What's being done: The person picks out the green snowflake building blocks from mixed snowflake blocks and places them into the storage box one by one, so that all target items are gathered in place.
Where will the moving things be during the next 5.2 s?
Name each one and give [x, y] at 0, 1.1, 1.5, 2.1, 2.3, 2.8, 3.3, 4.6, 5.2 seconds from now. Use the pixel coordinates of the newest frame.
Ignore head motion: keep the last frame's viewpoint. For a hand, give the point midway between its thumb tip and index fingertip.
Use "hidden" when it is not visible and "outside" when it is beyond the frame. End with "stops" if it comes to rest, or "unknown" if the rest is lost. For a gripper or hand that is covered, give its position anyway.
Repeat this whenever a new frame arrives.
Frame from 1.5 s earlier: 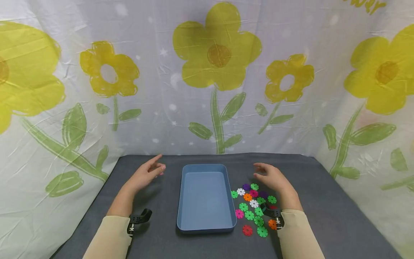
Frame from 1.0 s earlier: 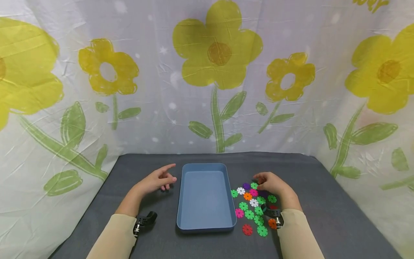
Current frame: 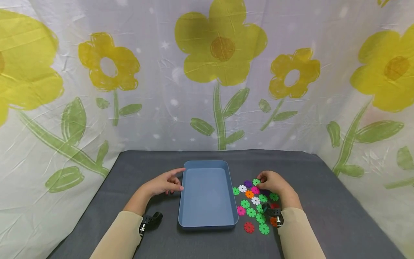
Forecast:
green snowflake block: [256, 182] [251, 164] [240, 164] [215, 181] [209, 185] [198, 200] [192, 215] [188, 222] [188, 222]
right hand: [251, 183] [246, 166] [235, 167] [212, 182] [207, 187] [195, 200] [189, 213] [191, 206] [204, 188]

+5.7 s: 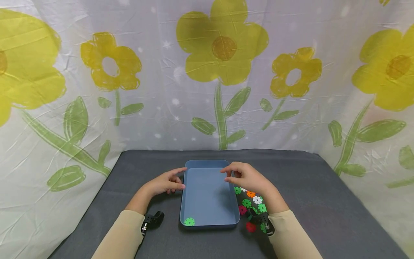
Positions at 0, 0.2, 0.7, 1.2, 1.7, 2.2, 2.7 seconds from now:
green snowflake block: [237, 191] [237, 191] [237, 191] [237, 191] [237, 189] [238, 184] [235, 175]
right hand: [218, 176] [224, 173] [230, 178] [232, 189] [232, 189] [234, 184] [231, 177]

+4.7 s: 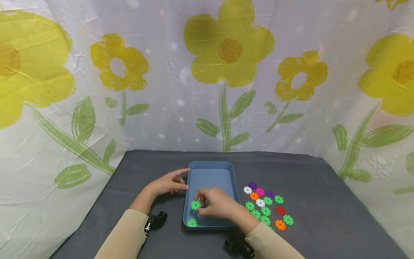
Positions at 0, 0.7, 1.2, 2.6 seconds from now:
right hand: [192, 205] [189, 208] [197, 194] [254, 175]

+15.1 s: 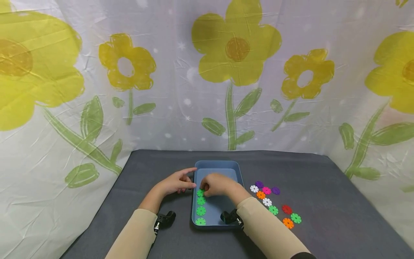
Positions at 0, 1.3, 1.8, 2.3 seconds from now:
right hand: [198, 190] [207, 189] [227, 193] [248, 199]

